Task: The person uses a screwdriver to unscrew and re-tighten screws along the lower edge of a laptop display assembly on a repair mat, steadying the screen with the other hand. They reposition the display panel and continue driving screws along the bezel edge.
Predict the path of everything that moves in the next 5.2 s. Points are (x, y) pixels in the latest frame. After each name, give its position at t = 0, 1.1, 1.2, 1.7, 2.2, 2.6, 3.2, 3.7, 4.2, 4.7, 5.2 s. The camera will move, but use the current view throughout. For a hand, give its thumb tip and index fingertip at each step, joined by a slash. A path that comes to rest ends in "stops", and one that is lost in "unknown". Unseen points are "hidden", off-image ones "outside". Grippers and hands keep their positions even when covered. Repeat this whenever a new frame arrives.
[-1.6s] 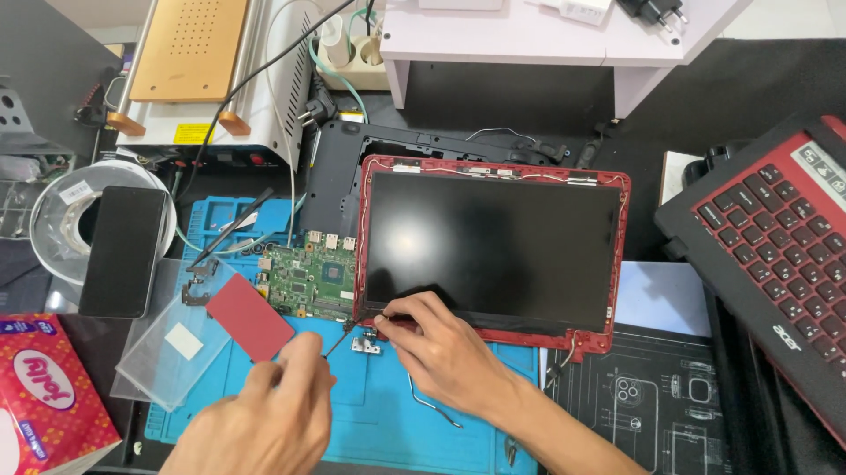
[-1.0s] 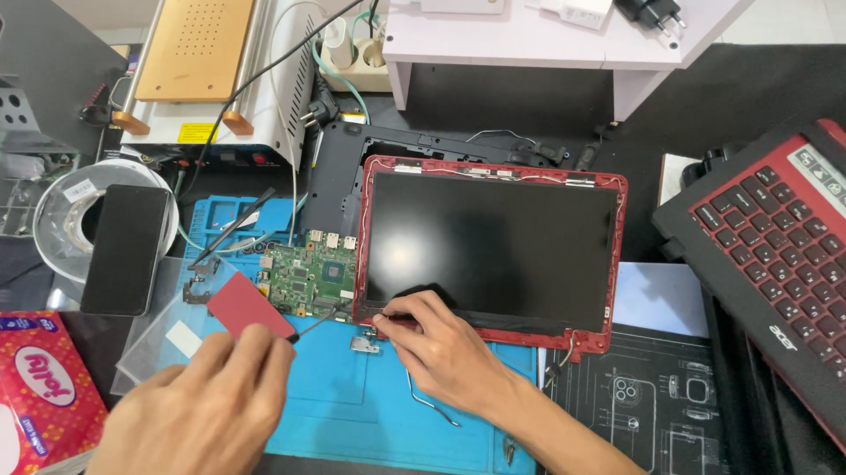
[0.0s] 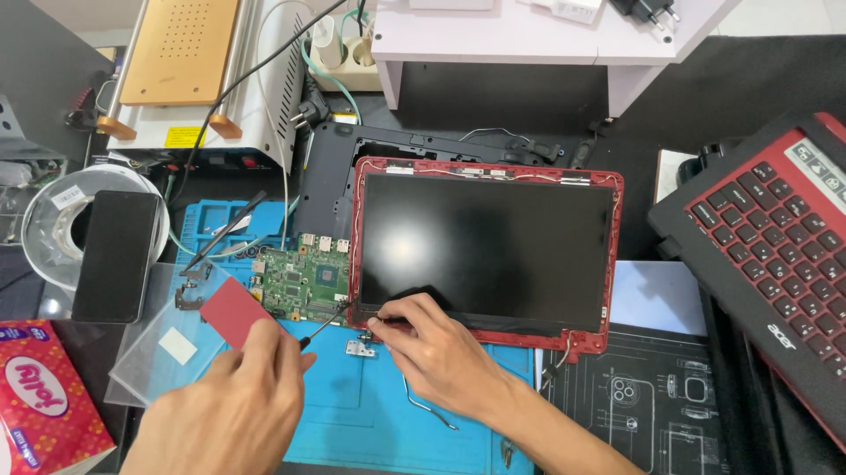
black-handled screwdriver: (317, 331) (306, 371) (309, 378) (312, 377) (305, 382) (307, 380) (321, 369) (341, 360) (357, 351) (353, 359) (348, 360)
red-framed laptop display assembly: (485, 255) (474, 254) (473, 256) (467, 254) (470, 254) (475, 253) (483, 253) stops
left hand: (287, 372)/(263, 373) (277, 395)/(264, 377) (282, 399)/(269, 383) (284, 393)/(273, 381) (265, 407)/(253, 395) (261, 410)/(253, 385) (292, 402)/(280, 378) (297, 408)/(312, 378) (318, 389)/(308, 381) (330, 399)/(307, 393) (319, 400)/(305, 400)
right hand: (394, 351)/(374, 325) (386, 346)/(379, 325) (389, 346)/(385, 331) (393, 348)/(389, 335) (400, 333)/(391, 327) (401, 335)/(388, 327) (391, 345)/(379, 331) stops

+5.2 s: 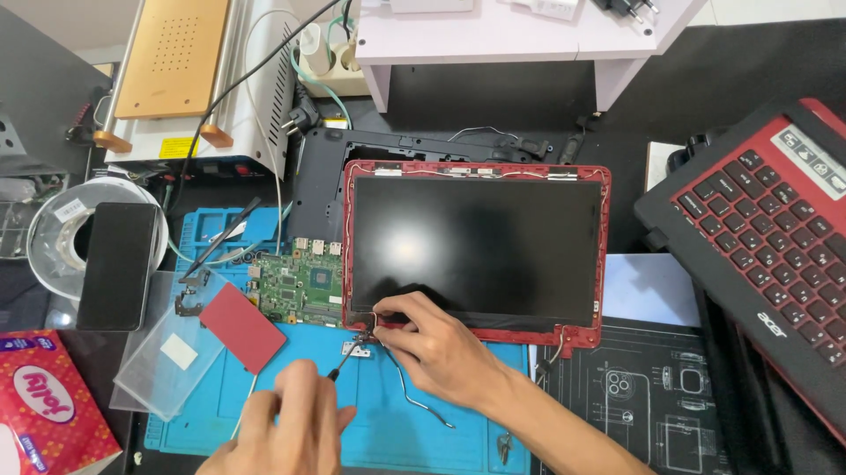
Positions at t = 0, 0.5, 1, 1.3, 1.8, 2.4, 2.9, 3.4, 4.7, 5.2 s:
black-handled screwdriver: (341, 364) (343, 361) (307, 362) (292, 377) (287, 374) (309, 371) (311, 370) (311, 371) (310, 372) (291, 379)
red-framed laptop display assembly: (476, 253) (476, 254) (470, 255) (469, 257) (466, 258) (459, 256) stops
left hand: (313, 406)/(299, 406) (316, 396)/(288, 411) (260, 393)/(248, 375) (232, 406)/(205, 402) (239, 403)/(220, 396) (268, 391)/(249, 389) (274, 389)/(252, 389) (270, 396)/(254, 385) (272, 400)/(255, 389) (239, 407)/(228, 395)
right hand: (389, 349)/(376, 336) (389, 348)/(375, 335) (383, 340)/(378, 318) (378, 351)/(374, 326) (381, 340)/(367, 323) (373, 357)/(366, 332) (383, 344)/(379, 334) (388, 343)/(382, 336) (400, 320)/(396, 317) (391, 328)/(390, 323)

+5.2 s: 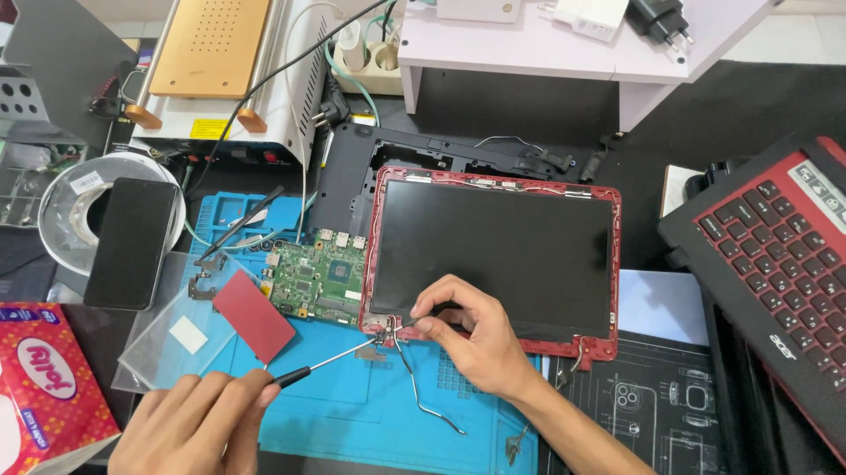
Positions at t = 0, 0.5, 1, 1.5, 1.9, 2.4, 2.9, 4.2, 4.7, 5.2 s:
black-handled screwdriver: (317, 365) (320, 369) (331, 367) (337, 365) (364, 362) (358, 362) (369, 363) (381, 347) (362, 363) (378, 347)
left hand: (265, 389)/(256, 376) (269, 401)/(266, 371) (305, 405)/(288, 378) (298, 398)/(299, 374) (321, 409)/(328, 399) (326, 403)/(318, 392) (326, 408)/(333, 402) (352, 384)/(338, 398) (333, 391)/(303, 412) (334, 388)/(324, 399)
right hand: (420, 324)/(420, 318) (412, 333)/(409, 325) (417, 329)/(400, 310) stops

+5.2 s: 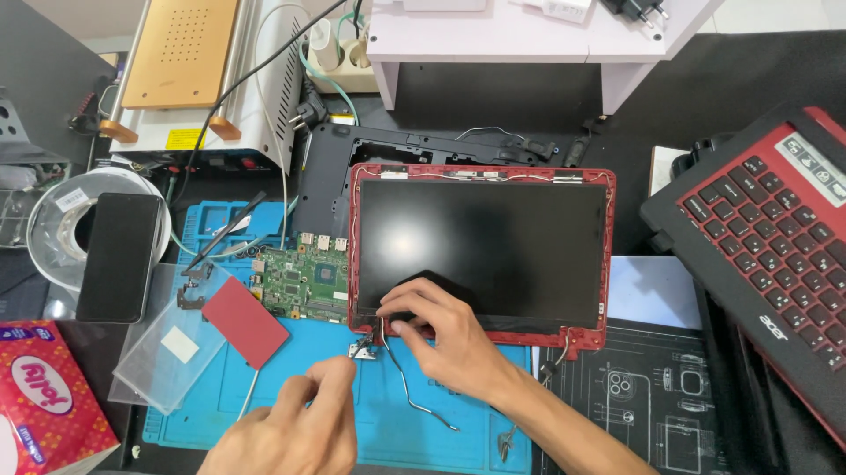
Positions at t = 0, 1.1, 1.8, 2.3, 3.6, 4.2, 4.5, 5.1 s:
black-handled screwdriver: (358, 348) (328, 365) (327, 367) (353, 363) (462, 235) (461, 243) stops
left hand: (315, 392)/(305, 403) (293, 402)/(284, 386) (294, 397)/(285, 384) (324, 390)/(310, 376) (424, 247)/(423, 228) (421, 248)/(420, 231) stops
right hand: (398, 327)/(384, 313) (397, 330)/(383, 316) (389, 348)/(388, 325) (404, 357)/(400, 327) (515, 242)/(521, 210) (515, 247)/(517, 224) (515, 247)/(515, 230) (555, 213)/(555, 216)

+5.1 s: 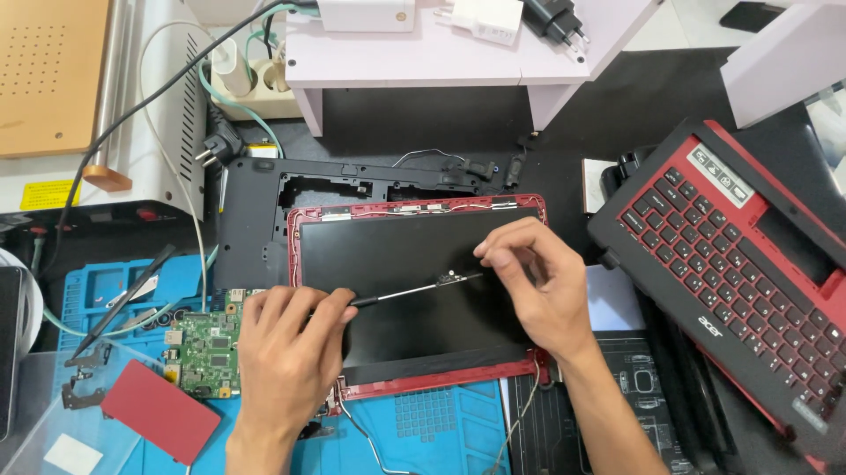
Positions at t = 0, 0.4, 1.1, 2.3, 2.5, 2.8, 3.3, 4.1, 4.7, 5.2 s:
black-handled screwdriver: (394, 294) (385, 294) (389, 294) hidden hidden (372, 324) (251, 407) (87, 450) (107, 448) (53, 431)
red-framed laptop display assembly: (422, 296) (422, 296) (422, 296) (411, 283) (410, 282) (405, 290) (415, 286) (411, 291) (402, 311) (402, 311)
left hand: (350, 311)/(347, 295) (331, 311)/(332, 298) (344, 311)/(339, 293) (501, 420)/(506, 381) (485, 402)/(495, 368) (305, 343)/(301, 343) (213, 451)/(233, 441) outside outside outside/(61, 471)
right hand: (493, 254)/(493, 255) (486, 270)/(488, 261) (482, 274)/(485, 260) (562, 378)/(562, 307) (562, 381)/(559, 309) (556, 373)/(556, 311) (542, 352)/(550, 299) (505, 350)/(530, 288) (216, 417)/(207, 376) (45, 439)/(50, 370)

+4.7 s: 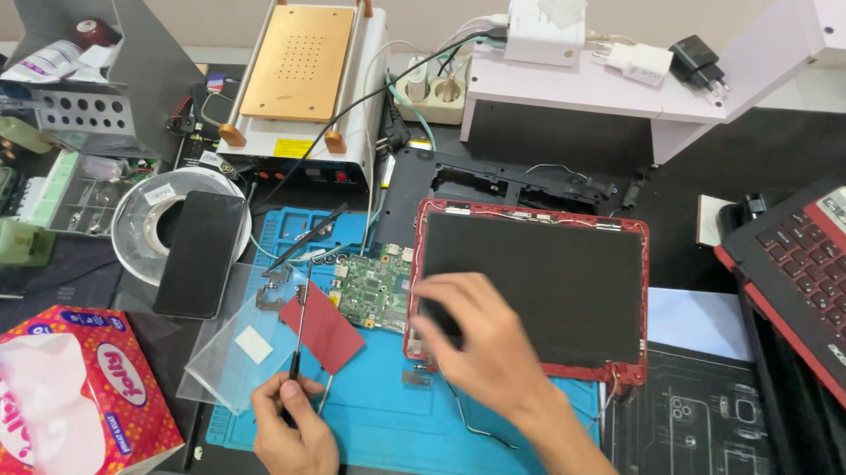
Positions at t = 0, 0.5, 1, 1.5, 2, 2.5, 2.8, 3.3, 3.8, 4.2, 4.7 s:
black-handled screwdriver: (299, 343) (277, 317) (260, 313) (279, 301) (574, 317) (712, 342) (672, 305) (682, 347) (690, 352) (663, 340) (681, 349)
metal hinge bracket: (272, 289) (272, 289) (277, 290) (323, 280) (603, 347) (676, 378) (666, 386) (663, 393) (660, 401) (653, 398) (652, 397)
left hand: (295, 381)/(293, 378) (273, 356)/(275, 347) (258, 353)/(260, 344) (281, 343)/(286, 333) (571, 347)/(560, 343) (673, 350)/(657, 348) (659, 326)/(653, 329) (688, 377)/(665, 376) (674, 368)/(657, 371) (663, 357)/(633, 350) (663, 361)/(652, 347)
right hand: (417, 325)/(418, 292) (275, 319)/(286, 272) (278, 320)/(278, 273) (309, 290)/(309, 266) (618, 352)/(615, 335) (696, 390)/(691, 362) (696, 404)/(699, 390) (689, 396)/(710, 383) (666, 418)/(683, 371) (662, 414)/(675, 375) (661, 413)/(673, 374)

